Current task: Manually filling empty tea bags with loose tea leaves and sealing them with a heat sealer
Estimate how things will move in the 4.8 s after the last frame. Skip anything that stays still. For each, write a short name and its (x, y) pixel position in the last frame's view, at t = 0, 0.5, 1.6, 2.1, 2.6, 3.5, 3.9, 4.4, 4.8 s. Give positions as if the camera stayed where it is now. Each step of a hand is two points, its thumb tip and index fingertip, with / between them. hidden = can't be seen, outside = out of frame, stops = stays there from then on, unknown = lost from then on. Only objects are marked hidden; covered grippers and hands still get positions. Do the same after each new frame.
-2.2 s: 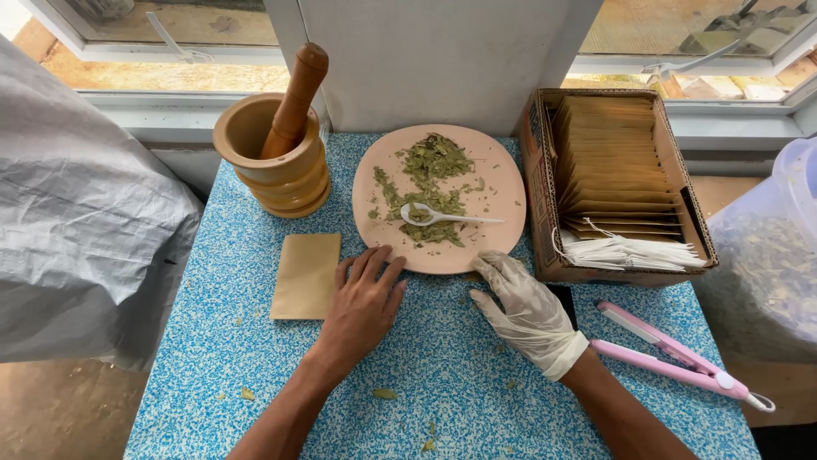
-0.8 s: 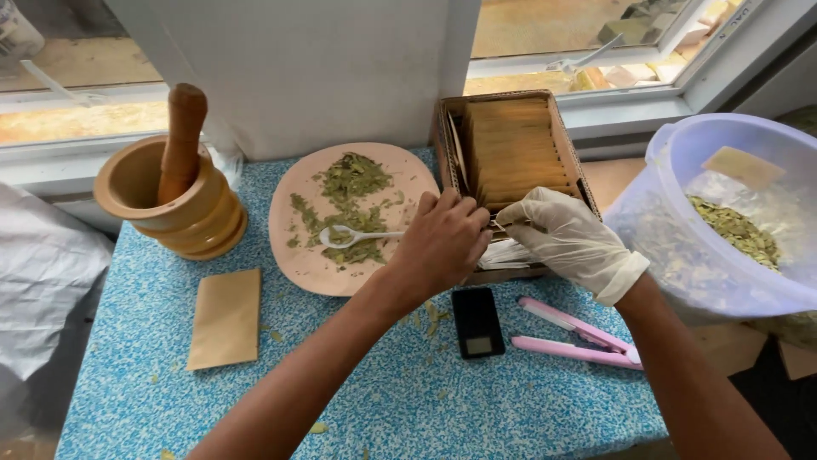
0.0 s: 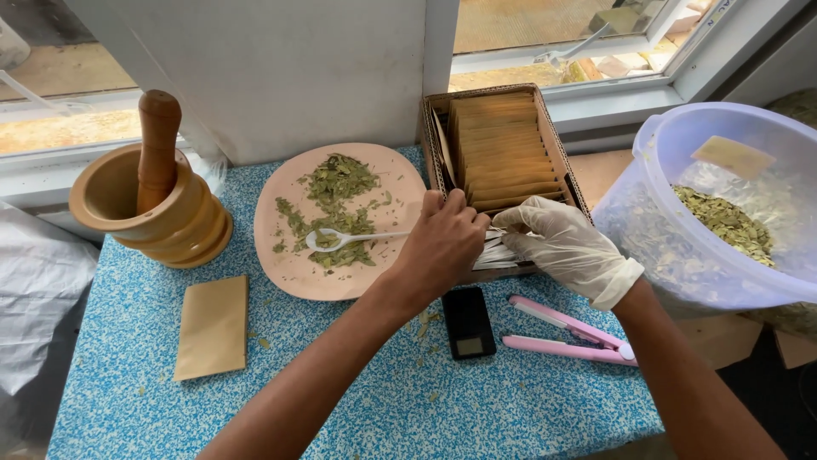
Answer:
white tea bag: hidden hidden (359, 291) (349, 307) (335, 330) (341, 333) (339, 333) (344, 341) (349, 339)
left hand: (476, 236)/(471, 234) (472, 227)/(475, 223) (345, 291)/(349, 287) (339, 307)/(339, 307) (334, 325)/(336, 317) (337, 332)/(338, 330) (327, 326)/(328, 336) (335, 330)/(337, 338) (344, 339)/(347, 332)
right hand: (503, 237)/(494, 225) (497, 236)/(491, 223) (356, 290)/(369, 248) (358, 301)/(372, 299) (356, 313)/(359, 311) (354, 323)/(356, 300) (352, 332)/(350, 307) (337, 329)/(329, 312) (355, 336)/(354, 335)

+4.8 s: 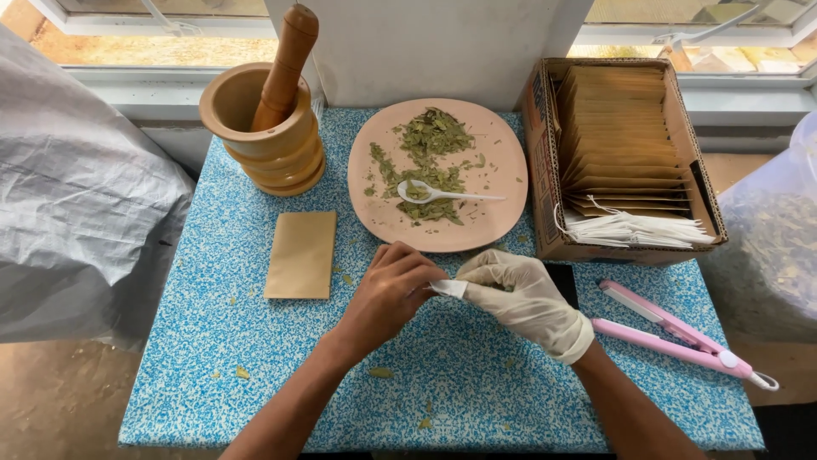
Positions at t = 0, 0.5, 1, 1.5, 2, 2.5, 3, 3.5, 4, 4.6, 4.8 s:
white tea bag: (447, 289) (439, 282) (427, 269) (431, 271) (430, 273) (435, 275) (434, 289) (447, 284) stops
left hand: (441, 288)/(447, 281) (452, 293)/(451, 276) (434, 262)/(432, 259) (442, 274)/(432, 261) (437, 271)/(431, 254) (444, 274)/(440, 265) (442, 262)/(440, 255) (444, 282)/(448, 277) (451, 291)/(451, 279) (449, 292)/(447, 285) (448, 293)/(444, 285)
right hand: (453, 286)/(451, 286) (453, 281)/(457, 268) (462, 273)/(454, 262) (459, 279)/(453, 262) (457, 284)/(453, 263) (461, 271)/(457, 265) (450, 293)/(456, 280) (455, 273)/(455, 270) (458, 260)/(461, 274) (441, 277)/(453, 283) (449, 274)/(463, 286)

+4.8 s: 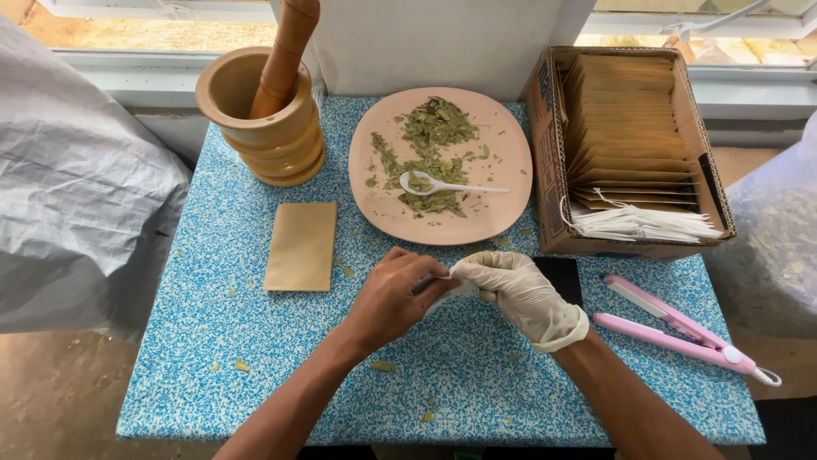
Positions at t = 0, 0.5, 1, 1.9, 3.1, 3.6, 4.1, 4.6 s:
white tea bag: (452, 284) (444, 270) (443, 280) (462, 268) (465, 245) (465, 259) (468, 260) (465, 254)
left hand: (452, 286)/(448, 278) (444, 274)/(442, 268) (443, 268)/(448, 264) (445, 273)/(450, 276) (450, 269)/(444, 253) (448, 270)/(444, 267) (448, 266)/(446, 266) (450, 272)/(447, 270)
right hand: (453, 267)/(466, 279) (459, 247)/(470, 245) (446, 263)/(454, 244) (470, 251)/(465, 275) (452, 281)/(460, 265) (442, 287)/(449, 271) (450, 292)/(449, 271) (442, 286)/(443, 268)

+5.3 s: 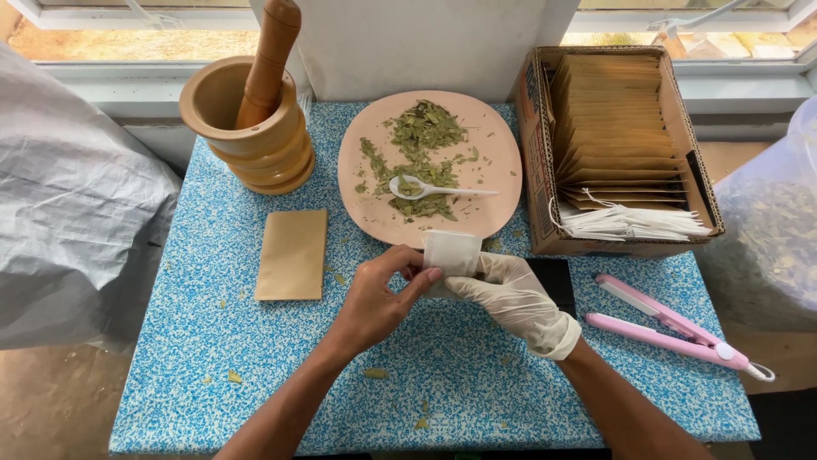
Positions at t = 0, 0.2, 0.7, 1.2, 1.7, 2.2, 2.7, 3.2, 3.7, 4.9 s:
white tea bag: (451, 259) (451, 260) (451, 274) (447, 292) (450, 294) (461, 286) (468, 269) (453, 276) (445, 291) (451, 294)
left hand: (438, 274)/(436, 272) (440, 276)/(434, 275) (435, 272)/(438, 269) (434, 273)/(438, 269) (437, 274)/(442, 267) (438, 282)/(448, 274) (419, 265)/(430, 254) (444, 280)/(446, 260) (440, 281)/(443, 271) (437, 278)/(440, 271)
right hand: (421, 283)/(420, 271) (434, 273)/(428, 263) (434, 282)/(436, 255) (444, 272)/(443, 261) (444, 272)/(444, 264) (461, 254)/(461, 248) (468, 250)/(467, 246) (451, 263)/(450, 260) (443, 271)/(447, 262) (453, 263)/(457, 257)

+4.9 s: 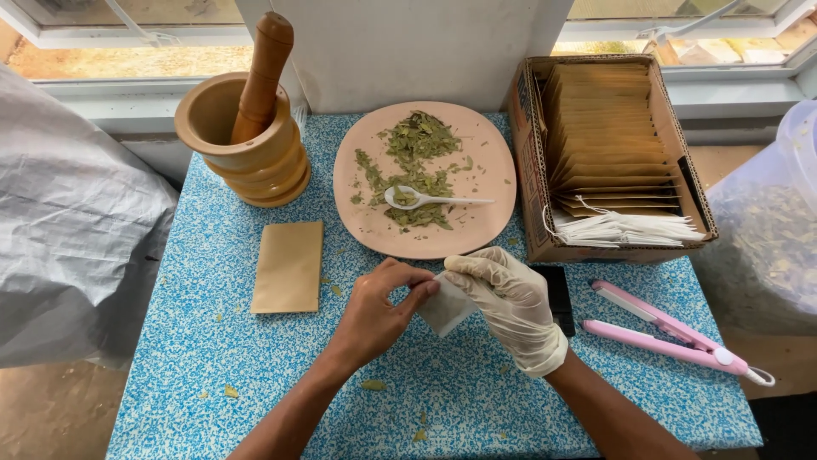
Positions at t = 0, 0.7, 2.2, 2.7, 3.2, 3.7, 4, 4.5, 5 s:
white tea bag: (446, 304) (449, 299) (443, 274) (440, 265) (444, 253) (454, 269) (452, 280) stops
pink heat sealer: (665, 336) (665, 336) (660, 331) (586, 279) (526, 253) (508, 270) stops
left hand: (432, 288)/(435, 281) (431, 287)/(436, 280) (423, 274)/(424, 262) (419, 267)/(422, 254) (429, 259)/(432, 241) (440, 274)/(443, 257) (444, 277)/(449, 260) (441, 272)/(446, 264) (441, 271)/(446, 264)
right hand: (447, 273)/(451, 267) (449, 269)/(454, 267) (636, 349)/(633, 294) (557, 289)/(551, 240) (504, 266)/(515, 214) (484, 285)/(497, 237) (482, 289)/(496, 249) (480, 287)/(496, 254) (481, 281)/(497, 250)

